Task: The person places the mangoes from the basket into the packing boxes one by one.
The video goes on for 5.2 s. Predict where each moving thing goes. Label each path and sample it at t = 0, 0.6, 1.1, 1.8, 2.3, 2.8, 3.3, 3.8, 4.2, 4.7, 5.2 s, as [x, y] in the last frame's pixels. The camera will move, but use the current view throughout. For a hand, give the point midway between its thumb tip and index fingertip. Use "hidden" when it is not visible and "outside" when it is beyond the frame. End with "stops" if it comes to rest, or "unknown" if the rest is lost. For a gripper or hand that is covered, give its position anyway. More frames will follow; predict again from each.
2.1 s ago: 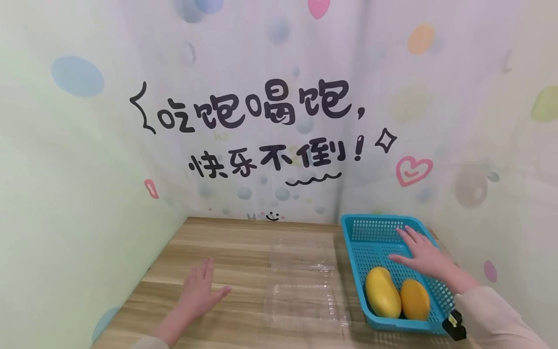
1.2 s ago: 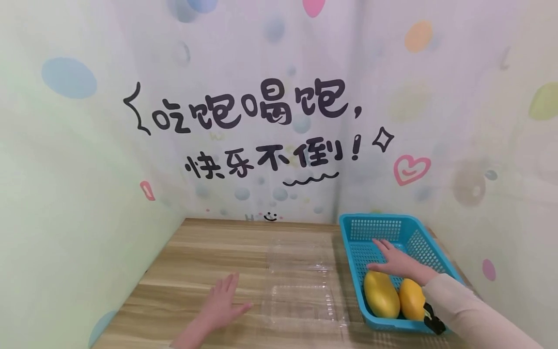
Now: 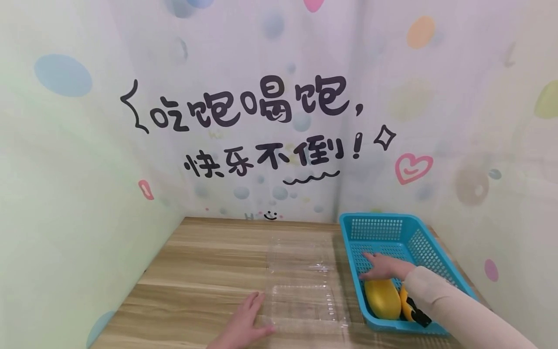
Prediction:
large yellow mango: [382, 297] [382, 297] [381, 294] [381, 295] [382, 296] [381, 290] [379, 270] [373, 251] [351, 237] [314, 247] [297, 276]
right hand: [360, 267] [364, 271] [364, 277] [361, 281] [361, 283] [362, 275] [360, 254] [355, 236] [334, 220] [302, 229] [287, 257]

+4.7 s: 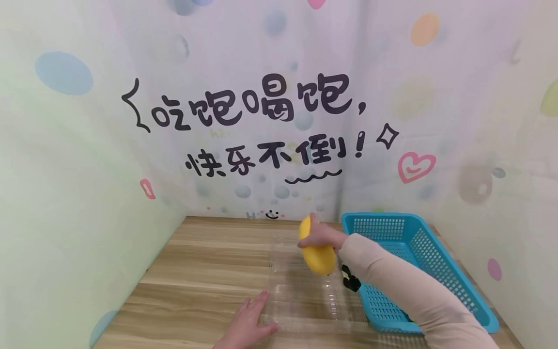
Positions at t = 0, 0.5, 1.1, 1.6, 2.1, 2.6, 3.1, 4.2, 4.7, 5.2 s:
large yellow mango: [316, 246] [299, 275] [294, 287] [294, 297] [291, 300] [294, 302] stops
right hand: [304, 228] [289, 257] [284, 274] [283, 285] [280, 290] [282, 302] [282, 299] [372, 252] unknown

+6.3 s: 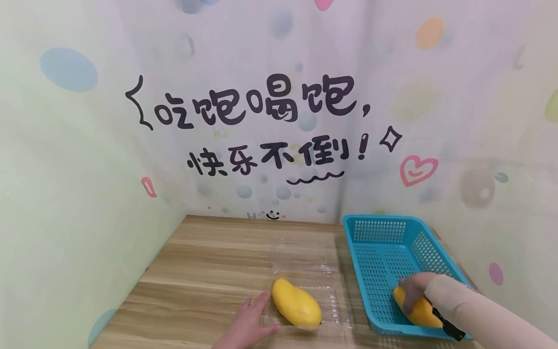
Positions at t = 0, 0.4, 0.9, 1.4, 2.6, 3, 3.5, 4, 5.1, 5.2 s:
small orange-yellow mango: [418, 307] [418, 308] [416, 306] [408, 293] [346, 242] [327, 256] [319, 282] [318, 291] stops
right hand: [400, 298] [402, 298] [399, 295] [392, 279] [340, 232] [319, 246] [309, 273] [311, 278] [327, 246] [329, 249]

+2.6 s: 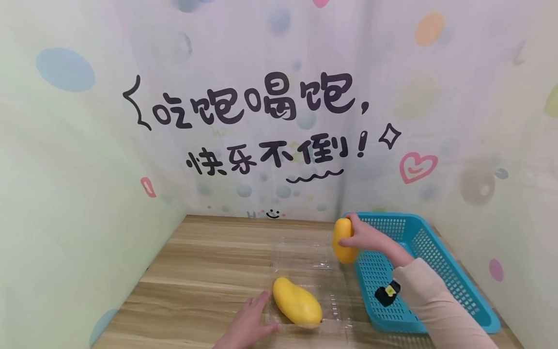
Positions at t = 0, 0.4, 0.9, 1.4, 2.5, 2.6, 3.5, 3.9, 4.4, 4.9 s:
small orange-yellow mango: [345, 240] [326, 254] [319, 281] [318, 289] stops
right hand: [339, 231] [319, 245] [309, 272] [311, 276] [327, 245] [329, 247] [335, 241] [339, 229] [350, 228] [347, 259]

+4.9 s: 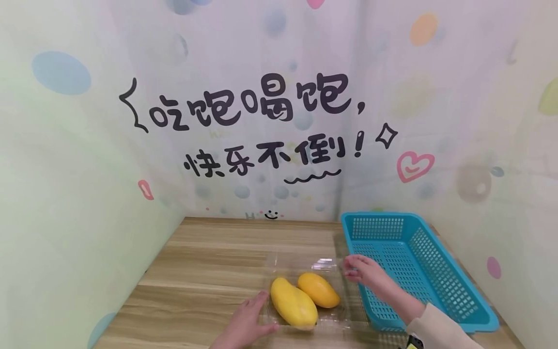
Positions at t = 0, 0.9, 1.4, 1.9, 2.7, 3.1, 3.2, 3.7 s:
left hand: [273, 310] [258, 297] [264, 304] [265, 310] stops
right hand: [345, 259] [341, 302] [345, 300] [342, 309] [340, 317] stops

